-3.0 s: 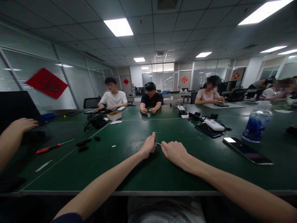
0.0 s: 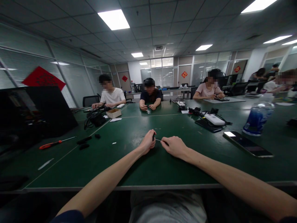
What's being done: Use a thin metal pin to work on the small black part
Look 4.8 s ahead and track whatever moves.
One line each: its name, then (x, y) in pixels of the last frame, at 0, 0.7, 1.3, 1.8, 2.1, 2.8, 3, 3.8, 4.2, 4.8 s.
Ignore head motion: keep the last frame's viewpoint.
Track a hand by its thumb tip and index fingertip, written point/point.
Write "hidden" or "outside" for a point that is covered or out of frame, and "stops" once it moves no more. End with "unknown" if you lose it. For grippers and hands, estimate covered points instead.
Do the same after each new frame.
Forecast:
thin metal pin tool with black handle: (161, 141) (161, 141) (172, 132) (162, 141) (162, 140) (163, 141) (162, 141) (161, 140) stops
right hand: (162, 142)/(164, 144) (162, 142)/(163, 144) (171, 132)/(171, 136) (163, 143)/(162, 143) (164, 142)/(163, 143) (164, 143)/(163, 143) (164, 143)/(163, 143) (164, 144)/(161, 141) stops

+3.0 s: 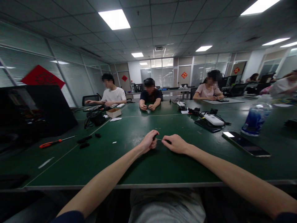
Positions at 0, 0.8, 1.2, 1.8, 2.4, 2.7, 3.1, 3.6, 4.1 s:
left hand: (157, 132)/(158, 135) (153, 130)/(157, 133) (155, 130)/(157, 134) (155, 131)/(156, 137) (155, 130)/(156, 136) (151, 127)/(155, 137) stops

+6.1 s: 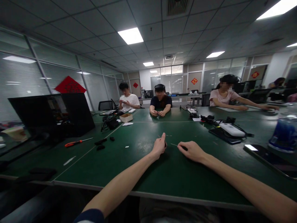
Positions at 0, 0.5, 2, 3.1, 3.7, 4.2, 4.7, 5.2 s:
thin metal pin tool with black handle: (178, 146) (176, 147) (177, 149) (173, 149) (182, 137) (176, 148) stops
right hand: (180, 146)/(179, 148) (177, 149)/(176, 151) (178, 150)/(176, 151) (175, 151)/(177, 152) (182, 140)/(183, 143) (178, 149)/(176, 150) stops

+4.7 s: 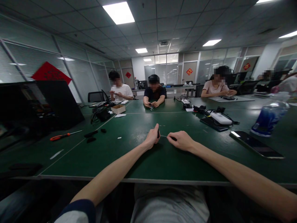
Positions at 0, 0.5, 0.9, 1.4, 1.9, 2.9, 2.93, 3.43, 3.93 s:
thin metal pin tool with black handle: (168, 137) (167, 137) (168, 137) (166, 138) (164, 137) (163, 136) (163, 136) (178, 126) (178, 127)
left hand: (158, 125)/(159, 135) (158, 125)/(160, 135) (158, 125)/(160, 135) (157, 125)/(159, 135) (155, 124)/(157, 134) (152, 124)/(156, 133) (152, 124)/(156, 132) (153, 124)/(156, 132) (163, 131)/(163, 134)
right hand: (169, 138)/(168, 139) (169, 138)/(169, 140) (169, 138)/(169, 140) (168, 140)/(168, 140) (165, 139)/(168, 140) (163, 138)/(164, 140) (163, 138)/(164, 140) (177, 126)/(178, 130) (176, 129)/(178, 130)

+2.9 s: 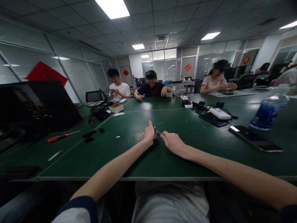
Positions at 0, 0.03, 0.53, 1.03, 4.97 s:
thin metal pin tool with black handle: (161, 134) (161, 134) (177, 123) (177, 123) (172, 128)
left hand: (150, 121)/(155, 130) (151, 121)/(155, 130) (151, 121)/(154, 130) (162, 128)/(162, 131) unknown
right hand: (162, 136)/(163, 137) (162, 136)/(163, 137) (176, 123)/(177, 127) (174, 126)/(177, 126) (172, 131)/(174, 130)

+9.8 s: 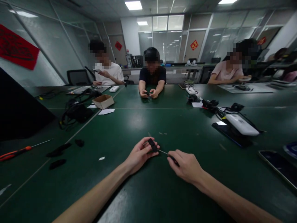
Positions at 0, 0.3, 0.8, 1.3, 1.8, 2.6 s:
thin metal pin tool with black handle: (168, 155) (166, 157) (167, 157) (167, 156) (165, 153) (170, 147)
left hand: (151, 146)/(153, 139) (151, 148)/(154, 141) (156, 149)/(158, 145) (156, 149)/(158, 146) (156, 146)/(156, 144) (150, 139)/(156, 136)
right hand: (170, 159)/(168, 155) (171, 160)/(168, 158) (173, 160)/(170, 159) (172, 162)/(169, 155) (168, 160)/(166, 154) (173, 152)/(169, 145)

